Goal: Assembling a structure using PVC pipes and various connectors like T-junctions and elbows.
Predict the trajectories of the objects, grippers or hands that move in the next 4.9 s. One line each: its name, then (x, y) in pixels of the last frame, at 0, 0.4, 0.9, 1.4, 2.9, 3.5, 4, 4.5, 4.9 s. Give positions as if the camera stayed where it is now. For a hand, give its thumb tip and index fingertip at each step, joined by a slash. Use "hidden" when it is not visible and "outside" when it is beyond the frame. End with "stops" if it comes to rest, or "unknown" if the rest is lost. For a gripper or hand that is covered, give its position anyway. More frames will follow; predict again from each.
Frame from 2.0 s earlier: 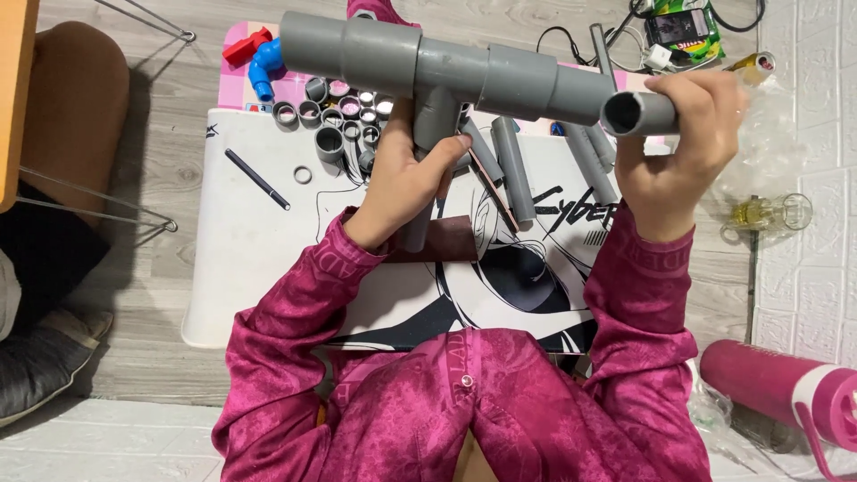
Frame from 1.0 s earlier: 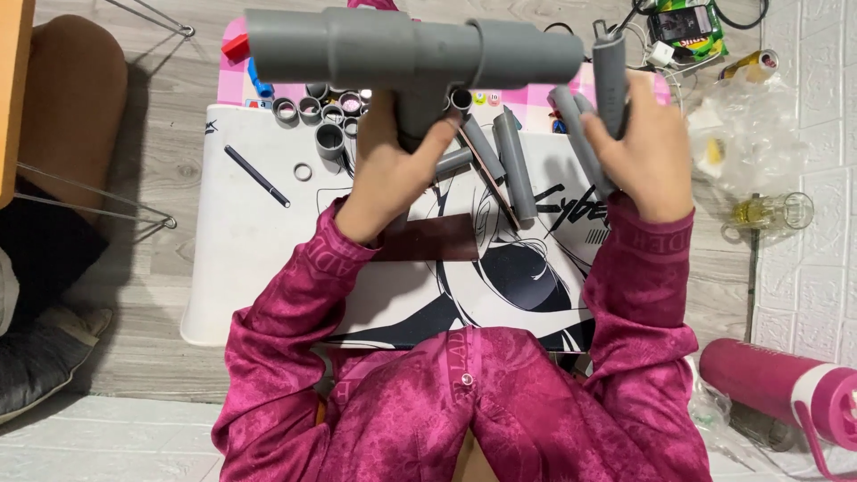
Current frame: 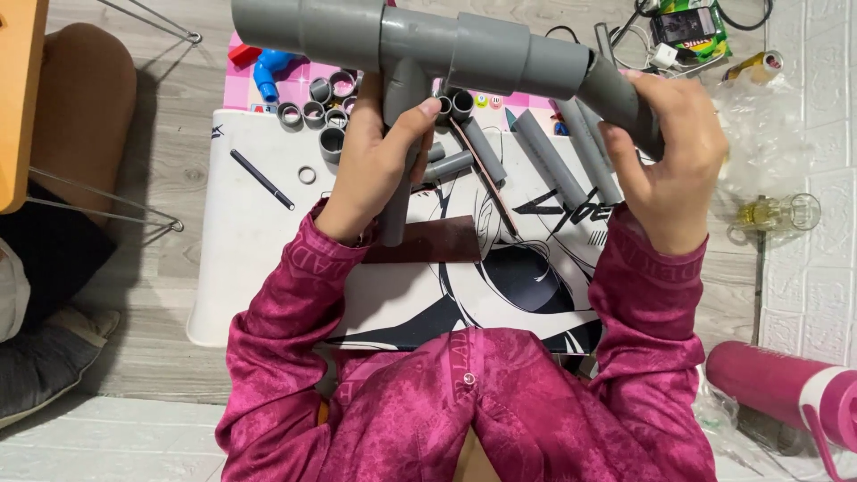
gray PVC T-junction with narrow stem: (412, 56) (415, 65) (424, 62) (503, 178) (404, 73) (517, 184) (519, 248) (376, 147) (370, 86)
gray PVC reducer with long sleeve: (308, 24) (315, 23) (324, 28) (466, 119) (275, 58) (474, 104) (491, 142) (565, 34) (530, 50)
gray stepped PVC reducer: (520, 59) (521, 78) (518, 68) (554, 218) (508, 131) (503, 107) (498, 77) stops
gray PVC pipe with printed lettering: (623, 104) (637, 114) (527, 172) hidden (531, 195) stops
left hand: (436, 103)/(422, 99) (434, 111)/(425, 94) (440, 109)/(422, 71) (483, 217)/(491, 187) (432, 126)/(416, 120) (495, 214)/(496, 190) (467, 263)/(490, 253) (387, 231)/(412, 194) (397, 153)/(420, 121)
right hand: (612, 120)/(630, 80) (617, 116)/(644, 87) (531, 173)/(552, 161) (578, 240)/(524, 184) (505, 145)/(515, 114) (532, 88)/(488, 48) (526, 151)/(497, 109) (557, 15)/outside (522, 48)/(523, 35)

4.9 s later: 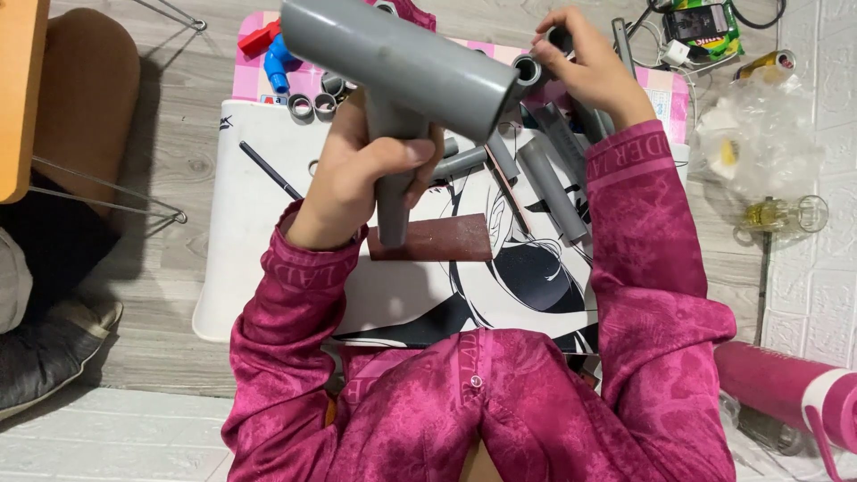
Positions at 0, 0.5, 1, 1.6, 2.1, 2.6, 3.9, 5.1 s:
gray PVC T-junction with narrow stem: (399, 78) (475, 80) (496, 94) (509, 116) (419, 138) (459, 44) (496, 100) (302, 34)
gray PVC pipe: (565, 145) (566, 161) (652, 139) (656, 148) (533, 32) outside (414, 16) (88, 98)
gray PVC pipe with printed lettering: (552, 191) (552, 191) (552, 191) (552, 191) (552, 191) (549, 168) (623, 166) outside
left hand: (425, 148)/(447, 115) (482, 129)/(479, 108) (500, 145)/(493, 126) (515, 163)/(506, 135) (496, 184)/(490, 172) (472, 95)/(426, 64) (503, 139)/(468, 99) (349, 36)/(351, 60)
right hand: (542, 41)/(542, 27) (558, 169)/(579, 156) (603, 150)/(626, 107) (595, 159)/(605, 119) (652, 142)/(746, 47) (547, 191)/(568, 171) outside/(817, 20) (460, 74)/(469, 49)

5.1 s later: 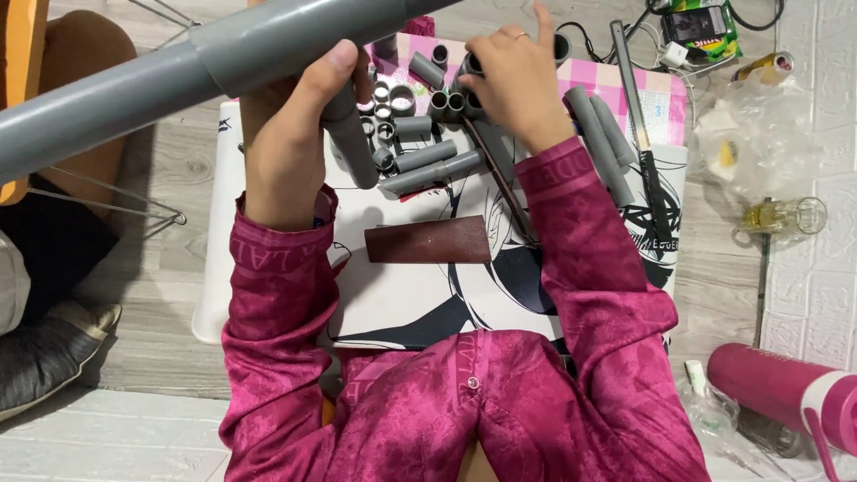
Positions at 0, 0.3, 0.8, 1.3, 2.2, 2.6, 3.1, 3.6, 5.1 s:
gray PVC T-junction with narrow stem: (305, 43) (305, 39) (352, 52) (216, 27) (259, 30) (378, 60) (389, 74) (70, 29) (405, 56)
gray PVC pipe: (94, 111) (95, 79) (139, 91) (60, 78) (34, 58) (149, 67) (189, 64) hidden (228, 39)
gray PVC pipe with printed lettering: (435, 5) (489, 8) (521, 18) (505, 10) outside (555, 48) (550, 77) hidden (563, 66)
short gray PVC reducer: (474, 67) (630, 17) (645, 27) (487, 47) (503, 57) stops
gray PVC threaded adapter: (384, 52) (384, 52) (384, 52) (384, 52) (575, 55) (686, 57) (683, 80) hidden (770, 73)
blue plastic faucet with red handle: (311, 53) (311, 53) (311, 53) (311, 53) (311, 53) (311, 53) (311, 53) (311, 53) (835, 49)
left hand: (352, 45)/(354, 68) (354, 50)/(352, 99) (394, 60)/(374, 28) (242, 29)/(274, 46) (294, 40)/(316, 75) (411, 71)/(408, 104) (431, 88)/(414, 90) (107, 78)/(123, 98) (442, 99)/(431, 114)
right hand: (462, 78)/(471, 53) (673, 14)/outside (667, 62)/outside (481, 52)/(497, 27) outside (677, 91)/(701, 44) (664, 113)/(681, 67) (479, 109)/(475, 67) outside

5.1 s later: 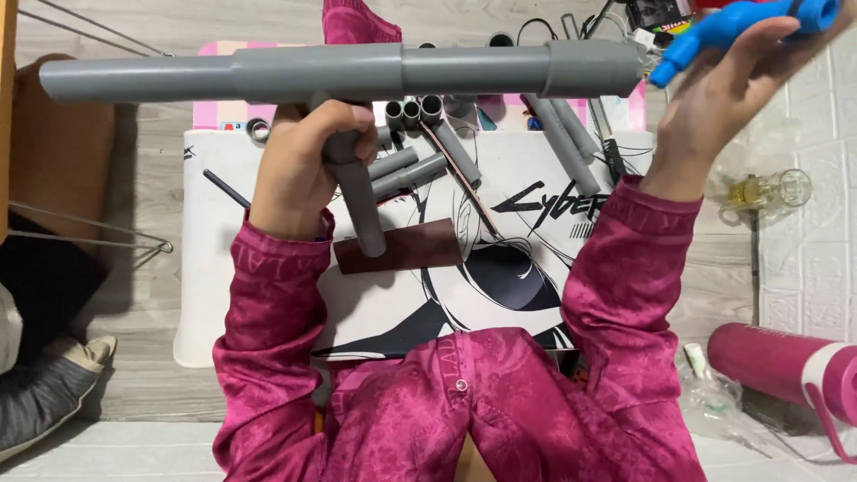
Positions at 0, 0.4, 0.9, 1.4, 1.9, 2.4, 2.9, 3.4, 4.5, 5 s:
gray PVC T-junction with narrow stem: (321, 76) (311, 74) (275, 65) (270, 62) (266, 64) (262, 68) (252, 78) (231, 76) (242, 61) (219, 63)
gray PVC pipe: (137, 79) (126, 75) (90, 77) (79, 76) (68, 67) (63, 46) (55, 72) (44, 93) (40, 58) (26, 60)
gray PVC pipe with printed lettering: (475, 70) (464, 66) (433, 45) (427, 42) (427, 56) (423, 79) (431, 81) (414, 53) (406, 58) (389, 64)
gray PVC threaded adapter: (593, 68) (586, 63) (555, 38) (545, 33) (540, 57) (536, 95) (552, 89) (557, 41) (501, 66) (491, 71)
blue plastic faucet with red handle: (737, 27) (668, 46) (626, 28) (604, 27) (656, 83) (648, 117) (678, 93) (710, 53) (609, 67) (607, 74)
left hand: (365, 113)/(358, 128) (355, 110)/(344, 131) (324, 100)/(313, 113) (320, 95)/(310, 113) (317, 101)/(307, 119) (308, 108)/(297, 119) (317, 123)/(295, 99) (291, 128)/(293, 147) (299, 104)/(286, 121) (279, 104)/(267, 133)
right hand: (788, 32)/(849, 1) (703, 16)/(668, 26) (672, 7)/(612, 3) (580, 37)/(597, 7) (720, 58)/(704, 23) (711, 101)/(713, 66) (711, 55)/(697, 45) (665, 95)/(693, 27) (696, 31)/outside (605, 60)/(606, 19)

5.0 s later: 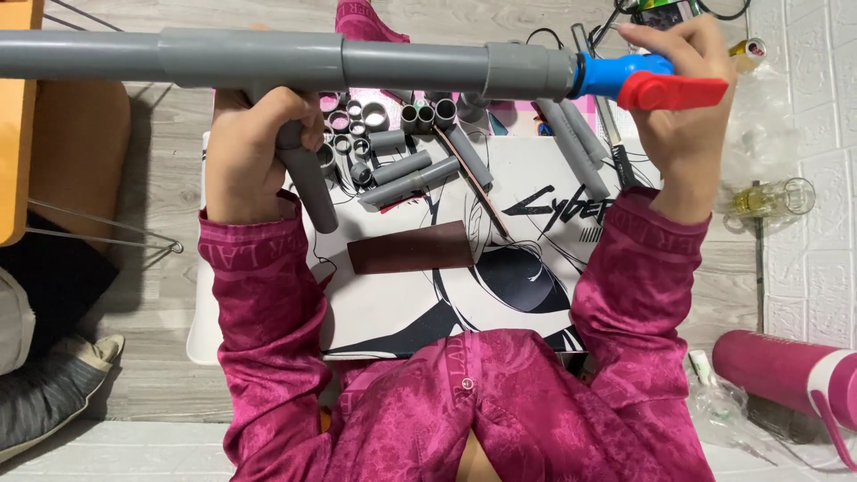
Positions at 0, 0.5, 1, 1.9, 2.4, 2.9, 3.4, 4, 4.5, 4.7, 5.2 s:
gray PVC T-junction with narrow stem: (254, 63) (246, 68) (232, 68) (246, 63) (278, 116) (310, 175) (297, 72) (292, 81) (283, 97) (282, 95) (268, 84)
gray PVC pipe: (78, 56) (77, 60) (67, 79) (74, 49) (84, 138) (97, 243) (105, 60) (100, 82) (95, 118) (92, 116) (84, 123)
gray PVC pipe with printed lettering: (415, 67) (416, 73) (407, 57) (408, 71) (450, 102) (463, 130) (449, 81) (461, 80) (450, 82) (447, 79) (435, 53)
gray PVC threaded adapter: (530, 72) (536, 79) (542, 49) (530, 80) (557, 95) (546, 105) (554, 89) (582, 82) (562, 74) (556, 73) (545, 33)
blue plastic faucet with red handle: (636, 78) (640, 82) (669, 46) (641, 86) (638, 91) (606, 89) (642, 95) (684, 81) (651, 68) (643, 65) (625, 24)
left hand: (308, 104)/(296, 132) (307, 111)/(282, 90) (299, 110)/(283, 111) (301, 106)/(290, 129) (335, 114)/(305, 88) (343, 143)/(323, 131) (328, 145)/(337, 154) (332, 156)/(342, 136) (344, 119)/(305, 92) (346, 119)/(303, 94) (331, 114)/(288, 76)
right hand: (624, 67)/(623, 28) (645, 110)/(634, 126) (669, 98)/(664, 64) (747, 161)/(721, 16) (704, 53)/(630, 96) (635, 41)/(584, 87) (683, 96)/(655, 75) (715, 60)/outside (672, 77)/(644, 69) (667, 75)/(630, 81) (668, 83)/(660, 6)

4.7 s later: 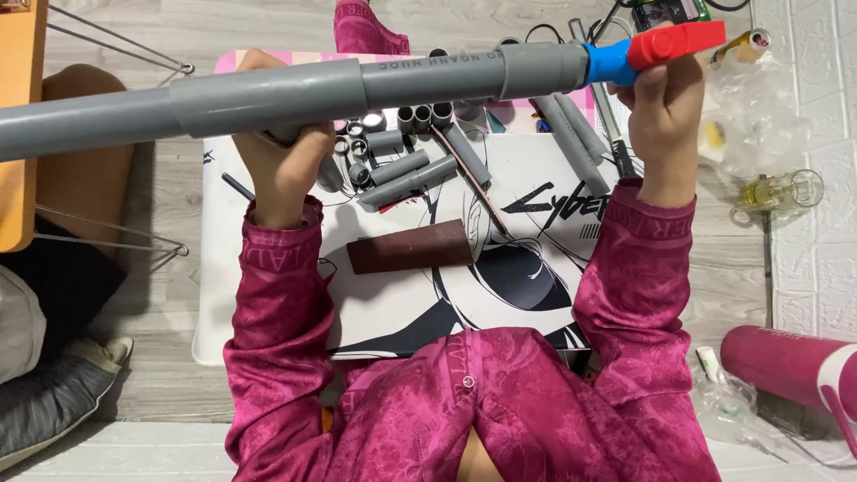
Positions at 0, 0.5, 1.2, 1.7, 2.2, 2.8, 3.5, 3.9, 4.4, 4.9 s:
gray PVC T-junction with narrow stem: (270, 99) (257, 88) (144, 78) (320, 123) (392, 134) (340, 238) (349, 255) (357, 247) (404, 125) (289, 61)
gray PVC pipe: (83, 125) (76, 132) (115, 270) (341, 304) (451, 271) (468, 291) (488, 305) (512, 294) (514, 246) (434, 145)
gray PVC pipe with printed lettering: (435, 79) (422, 53) (362, 36) (308, 21) (350, 31) (204, 184) (207, 211) (198, 195) (332, 47) hidden
gray PVC threaded adapter: (544, 70) (532, 29) hidden hidden hidden (96, 140) (92, 171) (61, 149) hidden hidden
blue plastic faucet with red handle: (635, 59) (613, 18) hidden hidden hidden (16, 101) hidden hidden hidden hidden
left hand: (335, 121)/(291, 97) (321, 116)/(276, 80) (195, 52)/(171, 67) (349, 100)/(289, 119) (420, 126)/(346, 115) outside/(14, 38) (16, 171)/(1, 169) (5, 156)/(22, 137) (426, 148)/(423, 125) (338, 80)/(315, 103)
right hand: (658, 68)/(623, 76) (657, 77)/outside (577, 78)/(573, 8) (531, 146)/(490, 112) (428, 298)/(421, 267) (462, 322)/(455, 301) (486, 344)/(465, 316) (508, 337)/(463, 309) (510, 264)/(465, 234) (438, 188)/(457, 146)

